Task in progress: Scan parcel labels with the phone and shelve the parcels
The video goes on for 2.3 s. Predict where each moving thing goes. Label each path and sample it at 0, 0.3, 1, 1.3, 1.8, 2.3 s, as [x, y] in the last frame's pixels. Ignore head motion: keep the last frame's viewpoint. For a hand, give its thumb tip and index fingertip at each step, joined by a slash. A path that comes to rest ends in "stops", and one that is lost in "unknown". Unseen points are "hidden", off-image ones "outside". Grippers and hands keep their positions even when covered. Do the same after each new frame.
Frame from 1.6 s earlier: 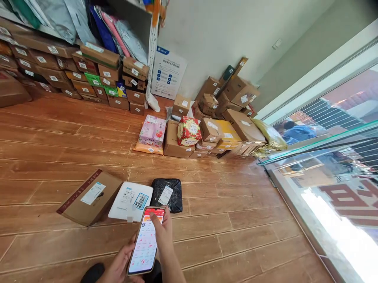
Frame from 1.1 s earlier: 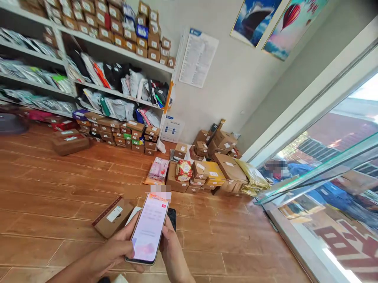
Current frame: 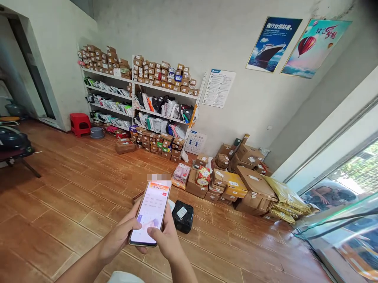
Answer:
smartphone: [151, 213] [123, 230] [111, 246] [110, 248] [112, 249] [111, 251]
left hand: [144, 224]/[147, 196] [113, 244]/[126, 208] outside/[117, 223] [82, 279]/[117, 225] outside/[116, 225] [84, 281]/[115, 226]
right hand: [148, 230]/[155, 199] [118, 250]/[128, 214] [126, 221]/[121, 223] [130, 223]/[120, 228] [133, 224]/[122, 231] [131, 228]/[118, 230]

